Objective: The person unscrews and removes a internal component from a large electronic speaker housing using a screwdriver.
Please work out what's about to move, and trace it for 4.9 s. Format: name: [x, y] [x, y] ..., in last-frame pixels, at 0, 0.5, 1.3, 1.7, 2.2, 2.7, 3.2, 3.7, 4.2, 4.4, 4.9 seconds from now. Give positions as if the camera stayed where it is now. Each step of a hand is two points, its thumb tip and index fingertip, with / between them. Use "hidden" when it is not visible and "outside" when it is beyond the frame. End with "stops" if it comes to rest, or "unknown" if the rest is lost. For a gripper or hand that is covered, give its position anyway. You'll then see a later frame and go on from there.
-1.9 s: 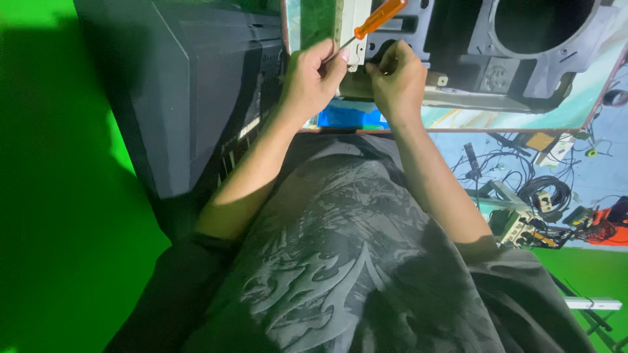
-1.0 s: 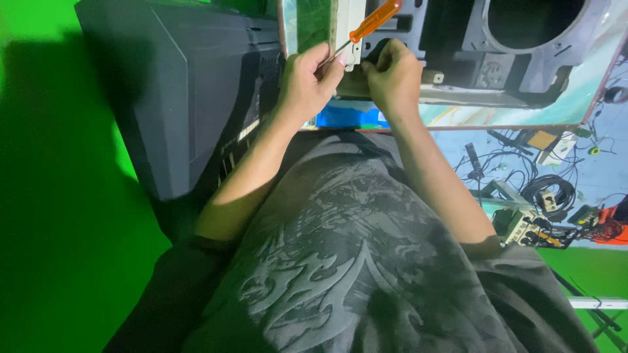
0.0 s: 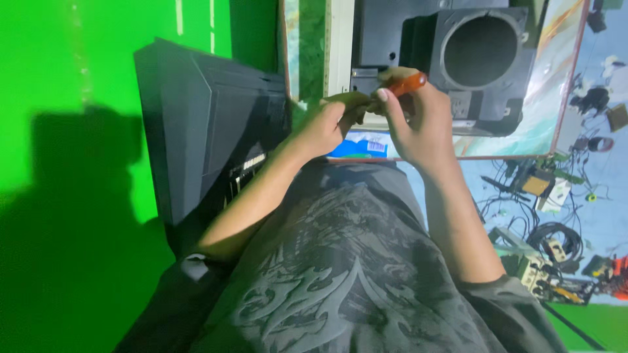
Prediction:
orange-handled screwdriver: [391, 91] [398, 111] [394, 104] [392, 105] [389, 101] [388, 98] [385, 104] [378, 108] hidden hidden hidden
left hand: [357, 112]/[366, 107] [366, 114]/[377, 105] [362, 107]/[369, 100] [362, 108]/[368, 102] [363, 105]/[368, 97] [371, 104]/[373, 99] [357, 106]/[368, 97] [353, 110]/[369, 101] [373, 117]/[378, 104] [353, 100]/[376, 99] [370, 113]/[372, 107]
right hand: [381, 92]/[384, 78] [399, 120]/[398, 104] [389, 111]/[392, 102] [388, 112]/[392, 103] [383, 107]/[391, 101] [381, 103]/[391, 99] [382, 109]/[385, 94] [379, 117]/[392, 103] [362, 106]/[385, 103] [366, 108]/[384, 102] [379, 113]/[382, 103]

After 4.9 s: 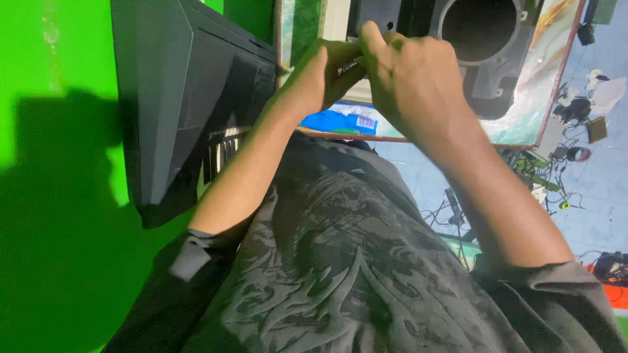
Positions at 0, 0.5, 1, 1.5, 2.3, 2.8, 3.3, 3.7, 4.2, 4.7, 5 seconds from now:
left hand: [363, 68]/[366, 62] [359, 66]/[368, 50] [357, 57]/[363, 43] [362, 54]/[367, 44] [358, 63]/[371, 53] [363, 68]/[375, 56] [360, 60]/[371, 46] [354, 68]/[360, 61] [358, 64]/[359, 59] [360, 69]/[358, 65] [359, 61]/[362, 56]
right hand: [372, 58]/[376, 46] [368, 49]/[374, 30] [367, 48]/[369, 33] [370, 46]/[367, 46] [379, 54]/[377, 51] [364, 58]/[385, 51] [376, 56]/[372, 52] [361, 60]/[367, 48] [369, 59]/[371, 44] [375, 65]/[369, 46] [375, 59]/[364, 38]

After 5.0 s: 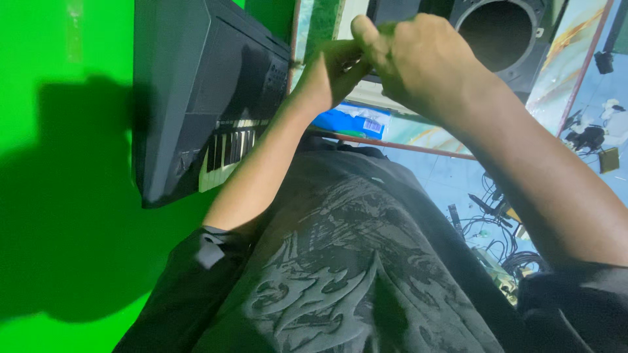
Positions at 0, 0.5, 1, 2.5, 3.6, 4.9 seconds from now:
orange-handled screwdriver: hidden hidden [324, 15] [550, 163] outside outside
left hand: [372, 60]/[375, 55] [371, 61]/[379, 50] [354, 13]/[343, 38] [570, 177]/[546, 184] outside outside
right hand: [387, 57]/[377, 35] [380, 54]/[381, 36] [429, 40]/[428, 51] outside outside outside

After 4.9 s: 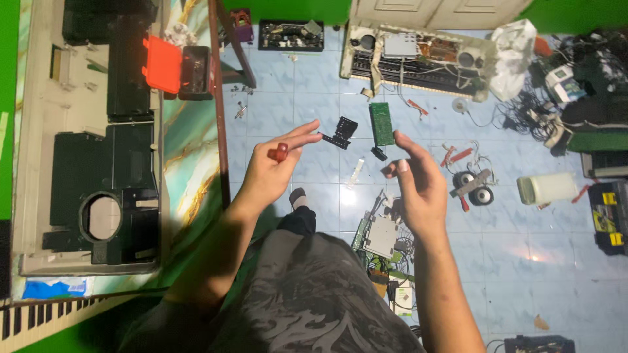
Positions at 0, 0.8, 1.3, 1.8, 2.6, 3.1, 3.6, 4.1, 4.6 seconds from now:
orange-handled screwdriver: [279, 154] [195, 37] [146, 34] [164, 71] [201, 104] [199, 105] [169, 70] [135, 17] [132, 41]
small metal screw: hidden hidden hidden hidden hidden hidden [146, 43] [110, 15] hidden
left hand: [294, 155]/[305, 120] [211, 37]/[218, 10] [144, 15]/[144, 3] [162, 55]/[163, 62] [184, 75]/[179, 78] [189, 77]/[175, 78] [151, 54]/[158, 61] [110, 15]/[110, 21] [120, 62]/[127, 62]
right hand: [400, 164]/[400, 139] outside outside [160, 24]/[152, 29] [203, 74]/[203, 78] [204, 78]/[206, 78] [147, 37]/[142, 39] [105, 7]/[101, 10] [134, 22]/[106, 30]

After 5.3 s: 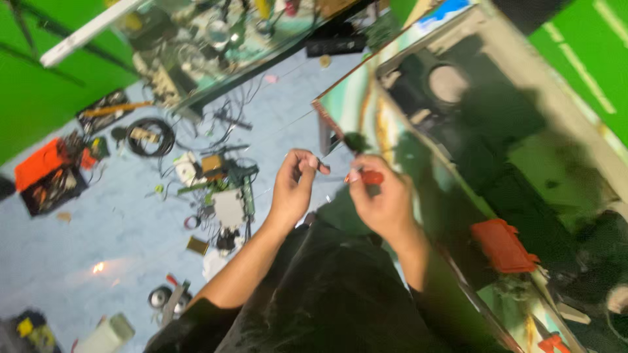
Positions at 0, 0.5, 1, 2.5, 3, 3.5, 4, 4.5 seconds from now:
orange-handled screwdriver: [361, 177] [284, 153] [292, 41] outside outside outside outside outside
left hand: [313, 159]/[316, 162] [257, 140]/[260, 143] [236, 64]/[233, 61] outside outside outside outside [481, 0]/[482, 9]
right hand: [352, 173]/[355, 163] [262, 149]/[265, 142] [276, 36]/[275, 37] outside outside outside outside outside

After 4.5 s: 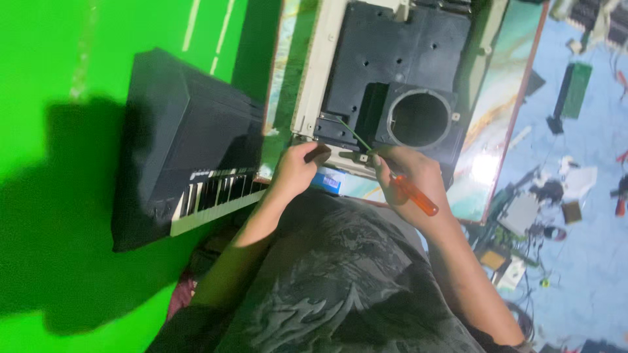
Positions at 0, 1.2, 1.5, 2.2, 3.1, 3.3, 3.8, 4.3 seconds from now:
orange-handled screwdriver: [392, 176] [410, 178] [413, 182] [412, 181] [416, 184] [419, 185] [417, 185] [407, 182]
left hand: [325, 154]/[326, 147] [342, 145]/[344, 144] [341, 144]/[342, 143] [347, 142]/[342, 144] stops
right hand: [377, 161]/[377, 153] [399, 157]/[395, 154] [402, 163]/[399, 160] [396, 162]/[390, 162] [401, 166]/[393, 168] [403, 167]/[395, 169] [403, 168]/[398, 169] [394, 172]/[391, 164]

